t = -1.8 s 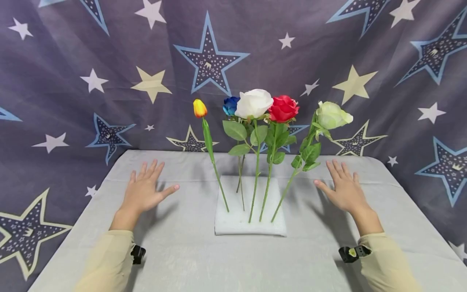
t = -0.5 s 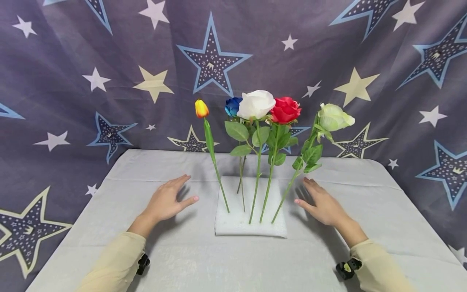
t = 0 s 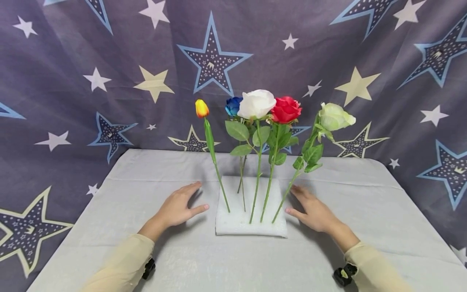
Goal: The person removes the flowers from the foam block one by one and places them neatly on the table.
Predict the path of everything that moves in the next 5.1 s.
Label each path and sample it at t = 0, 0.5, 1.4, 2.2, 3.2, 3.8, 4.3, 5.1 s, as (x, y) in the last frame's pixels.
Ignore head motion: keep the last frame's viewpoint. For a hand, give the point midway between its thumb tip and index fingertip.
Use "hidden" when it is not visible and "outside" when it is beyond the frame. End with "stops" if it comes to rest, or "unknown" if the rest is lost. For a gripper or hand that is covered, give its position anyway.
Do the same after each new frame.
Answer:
white foam block: (251, 208) (251, 208) (252, 207) (251, 207) (266, 206) (283, 206) (290, 205) (294, 202)
yellow-orange tulip: (212, 151) (212, 151) (211, 151) (211, 152) (227, 150) (247, 150) (255, 149) (259, 148)
white rose: (260, 151) (260, 151) (260, 152) (259, 152) (277, 151) (301, 150) (310, 149) (314, 147)
left hand: (201, 193) (211, 201) (218, 206) (219, 204) (231, 204) (249, 202) (256, 201) (260, 200)
right hand: (284, 197) (276, 204) (274, 211) (275, 209) (287, 208) (304, 208) (310, 206) (314, 204)

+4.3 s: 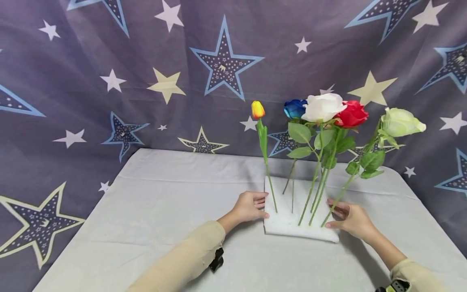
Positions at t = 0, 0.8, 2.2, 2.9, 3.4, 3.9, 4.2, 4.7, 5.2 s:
left hand: (264, 204) (268, 204) (259, 200) (259, 182) (261, 169) (264, 164) (268, 165) (271, 172) (273, 179)

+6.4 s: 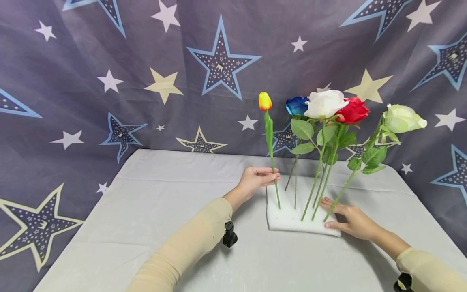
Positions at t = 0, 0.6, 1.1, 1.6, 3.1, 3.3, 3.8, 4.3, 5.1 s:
yellow-orange tulip: (270, 146) (265, 144) (255, 146) (241, 148) (187, 167) (183, 168) (178, 170) (177, 173) (175, 177)
left hand: (272, 173) (267, 168) (256, 171) (239, 173) (180, 188) (175, 188) (169, 189) (165, 190) (160, 194)

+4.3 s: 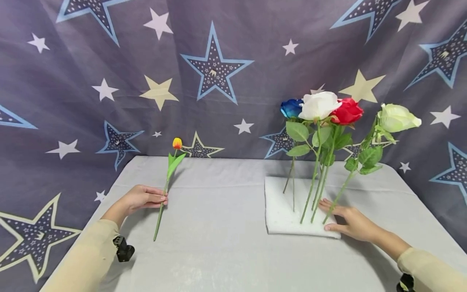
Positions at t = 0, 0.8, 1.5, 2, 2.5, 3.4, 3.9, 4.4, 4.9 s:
yellow-orange tulip: (169, 178) (167, 183) (163, 187) (156, 187) stops
left hand: (162, 196) (158, 200) (153, 202) (151, 198) (155, 190) (190, 177) (221, 178) (242, 178) (263, 178)

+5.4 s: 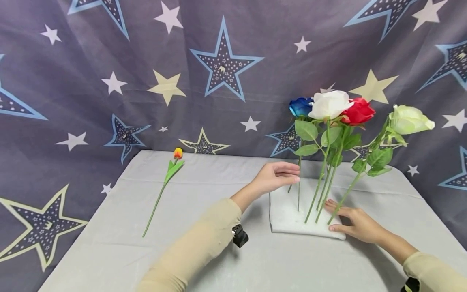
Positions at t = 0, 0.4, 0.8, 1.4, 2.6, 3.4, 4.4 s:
white rose: (328, 151) (328, 151) (328, 151) (325, 150) (314, 141) (269, 146) (237, 157)
left hand: (293, 173) (311, 172) (318, 174) (317, 174) (306, 165) (265, 164) (235, 168)

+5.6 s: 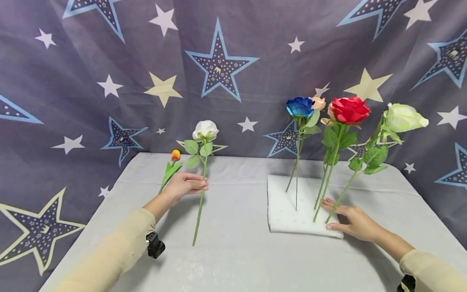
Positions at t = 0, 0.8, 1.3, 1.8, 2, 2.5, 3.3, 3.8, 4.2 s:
white rose: (205, 172) (192, 179) (187, 184) (183, 187) stops
left hand: (201, 181) (187, 188) (183, 189) (179, 192) (179, 192) (178, 190) (186, 178) (209, 172) (227, 170)

